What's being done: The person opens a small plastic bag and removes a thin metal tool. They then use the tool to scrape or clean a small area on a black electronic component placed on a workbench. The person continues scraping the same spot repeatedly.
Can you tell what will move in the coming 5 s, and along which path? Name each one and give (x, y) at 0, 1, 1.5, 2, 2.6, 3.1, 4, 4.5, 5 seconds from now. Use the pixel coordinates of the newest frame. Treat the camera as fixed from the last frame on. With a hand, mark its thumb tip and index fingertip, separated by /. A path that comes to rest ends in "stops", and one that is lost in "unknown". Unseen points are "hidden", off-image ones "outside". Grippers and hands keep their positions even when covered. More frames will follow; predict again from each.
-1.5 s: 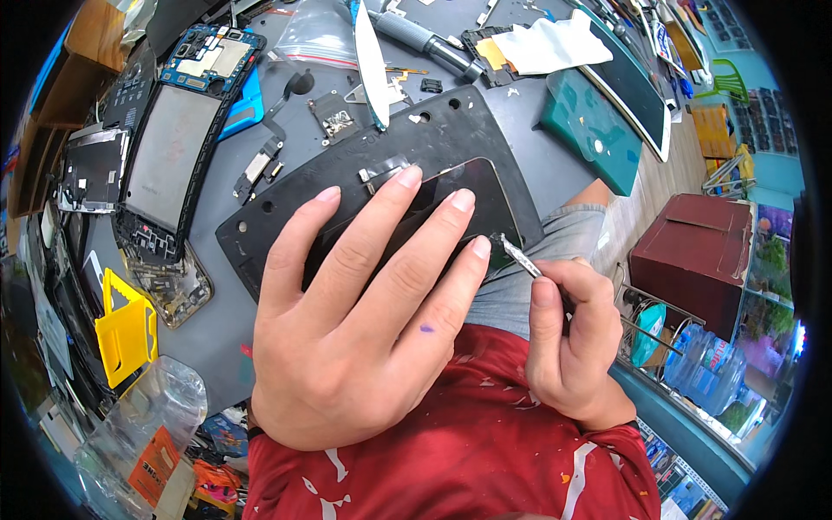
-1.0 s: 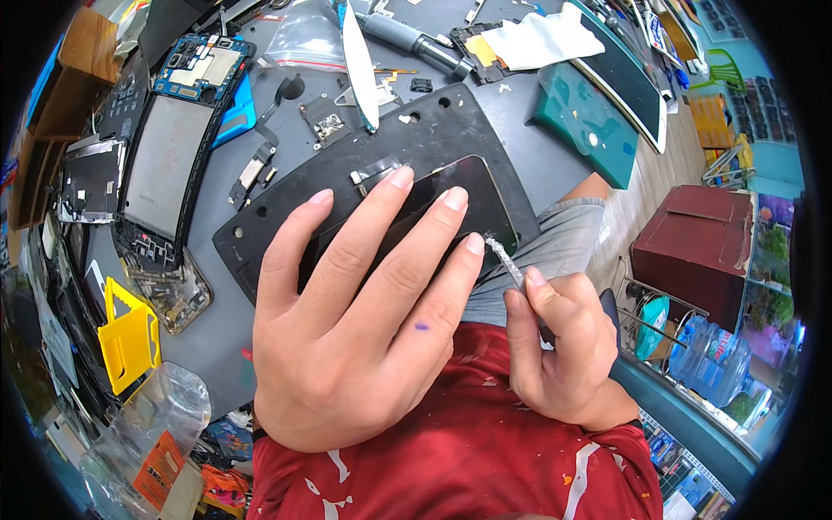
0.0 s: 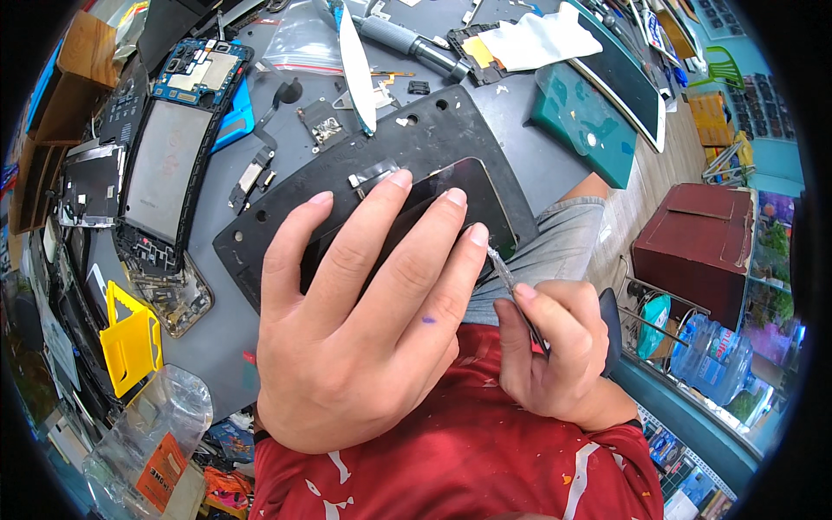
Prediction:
thin metal scraping tool: (511, 282) (511, 291) (509, 289) (536, 277) (528, 263) (532, 260) (533, 254) (535, 255) (540, 257)
left hand: (416, 299)/(465, 236) (419, 300)/(463, 234) (421, 302)/(463, 236) (415, 303)/(463, 236) (416, 299)/(467, 237) (434, 308)/(475, 260) (439, 302)/(480, 265) stops
right hand: (489, 304)/(515, 280) (494, 307)/(518, 284) (500, 308)/(518, 298) (525, 306)/(540, 281) (531, 280)/(532, 268) (533, 274)/(544, 263) (527, 268)/(547, 247) stops

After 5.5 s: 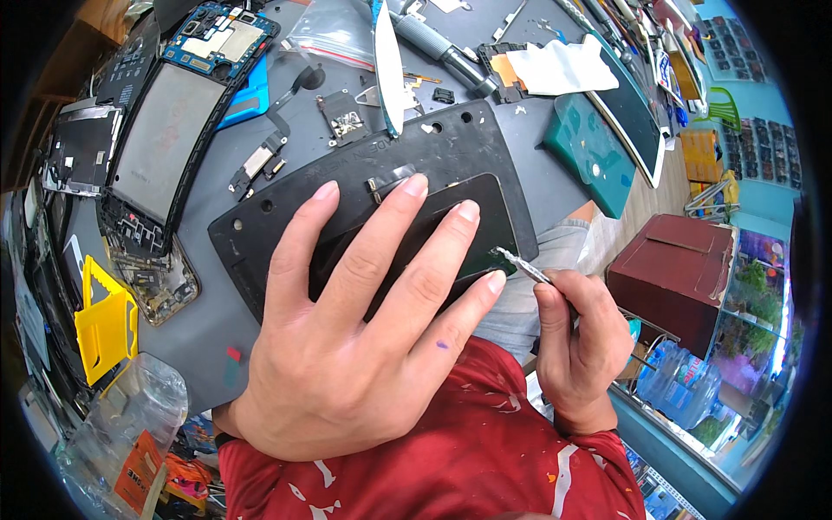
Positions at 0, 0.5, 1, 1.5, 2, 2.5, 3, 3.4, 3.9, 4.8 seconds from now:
thin metal scraping tool: (536, 274) (632, 263) (654, 228) (560, 210) (514, 201) (519, 207) (533, 207) (530, 212) (529, 213) (537, 225)
left hand: (433, 316)/(476, 282) (427, 317)/(474, 284) (444, 316)/(478, 286) (431, 309)/(453, 281) (426, 302)/(454, 270) (454, 297)/(468, 272) (452, 300)/(469, 274) (452, 303)/(472, 269) (447, 308)/(472, 266) (454, 306)/(472, 269)
right hand: (527, 288)/(548, 270) (628, 280)/(629, 264) (647, 240)/(646, 214) (555, 225)/(557, 189) (542, 208)/(505, 184) (545, 226)/(512, 203) (547, 220)/(525, 178) (561, 237)/(531, 185) (538, 222)/(525, 178) (547, 235)/(533, 194)

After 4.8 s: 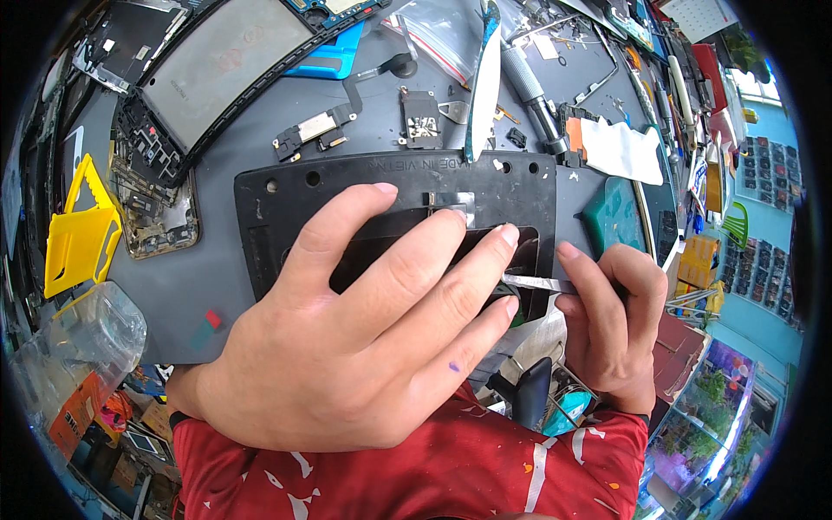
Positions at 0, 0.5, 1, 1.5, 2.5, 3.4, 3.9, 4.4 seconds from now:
thin metal scraping tool: (549, 285) (540, 301) (559, 263) (533, 265) (537, 320) (510, 305) (496, 310) (494, 314)
left hand: (452, 337)/(482, 308) (455, 335)/(484, 308) (454, 339)/(487, 316) (444, 332)/(482, 314) (428, 331)/(473, 312) (424, 328)/(466, 302) stops
right hand: (551, 295)/(559, 256) (552, 321)/(553, 291) (563, 285)/(565, 244) (550, 288)/(541, 242) (509, 345)/(548, 309) (493, 334)/(525, 303) (480, 355)/(498, 320) (479, 370)/(490, 338)

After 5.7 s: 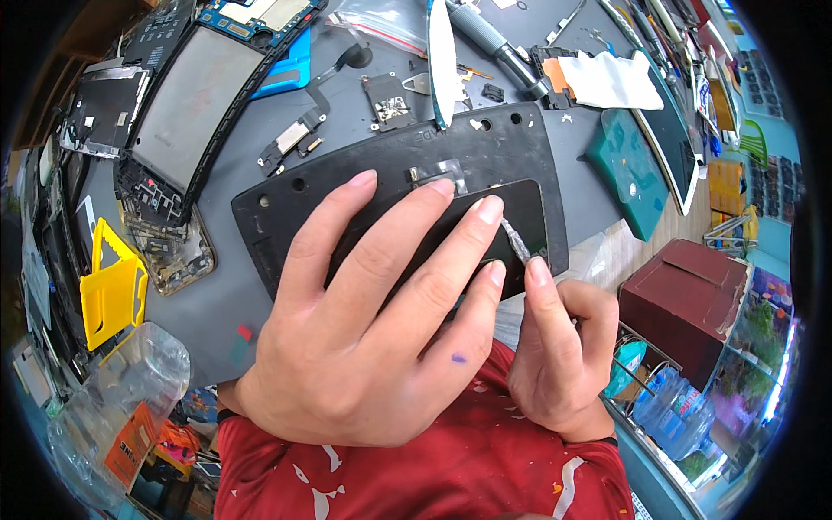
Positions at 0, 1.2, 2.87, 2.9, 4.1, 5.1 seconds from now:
thin metal scraping tool: (524, 255) (515, 266) (567, 248) (563, 246) (527, 237) (525, 243)
right hand: (526, 303)/(527, 258) (520, 303)/(530, 264) (564, 277)/(576, 226) (561, 275)/(573, 223) (528, 300)/(538, 242) (521, 294)/(535, 244)

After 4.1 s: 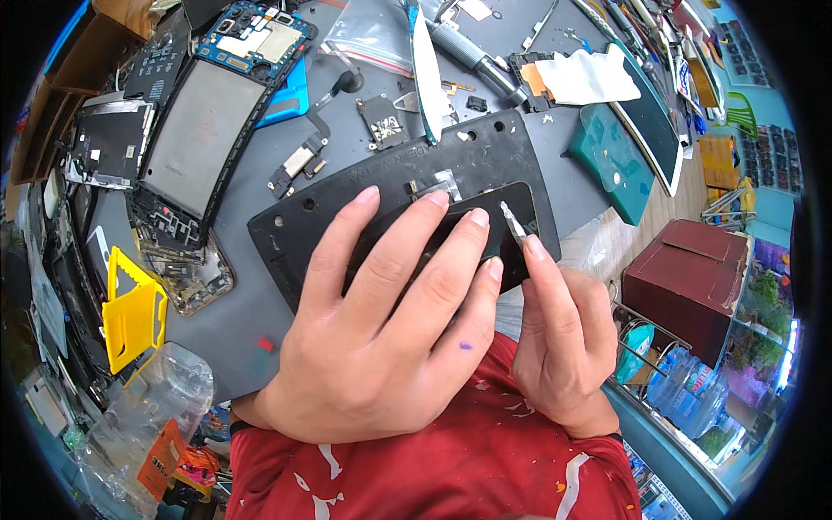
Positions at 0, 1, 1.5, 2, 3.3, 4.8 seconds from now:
thin metal scraping tool: (520, 234) (519, 240) (515, 243) (523, 258) (515, 268) (547, 196)
left hand: (447, 307)/(479, 268) (457, 301)/(483, 266) (459, 305)/(487, 264) (463, 302)/(485, 267) (469, 298)/(473, 276) (443, 304)/(490, 264)
right hand: (527, 293)/(530, 237) (520, 288)/(526, 240) (527, 300)/(524, 250) (520, 287)/(535, 242) (523, 329)/(516, 281) (569, 218)/(537, 197)

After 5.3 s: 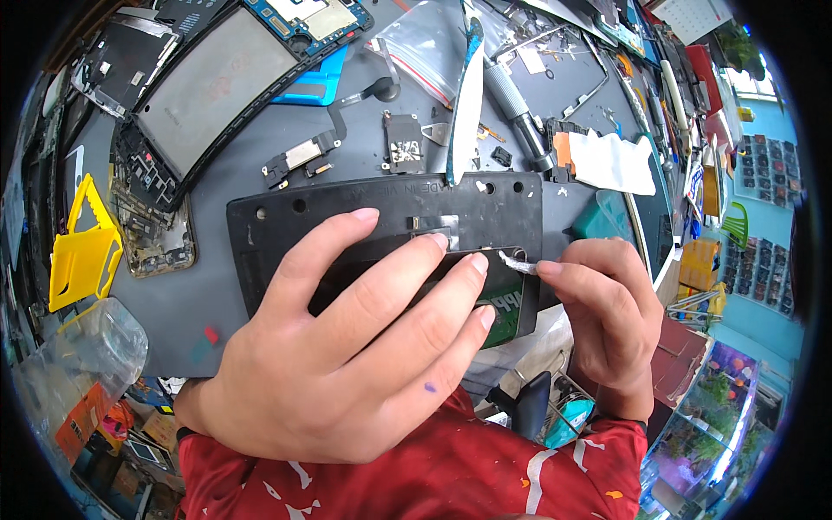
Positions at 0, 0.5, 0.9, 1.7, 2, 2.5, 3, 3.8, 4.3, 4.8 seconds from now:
thin metal scraping tool: (530, 268) (532, 273) (539, 273) (534, 277) (545, 277) (537, 288) (539, 268) (529, 263) (527, 268) (528, 271)
left hand: (418, 349)/(465, 321) (441, 341)/(460, 325) stops
right hand: (550, 292)/(538, 259) (545, 296)/(545, 262) (546, 288)/(543, 244) (542, 296)/(543, 263) (541, 287)/(550, 244) (555, 305)/(548, 268) (552, 281)/(553, 242) (547, 297)/(537, 244) (543, 302)/(536, 255) (543, 313)/(537, 265)

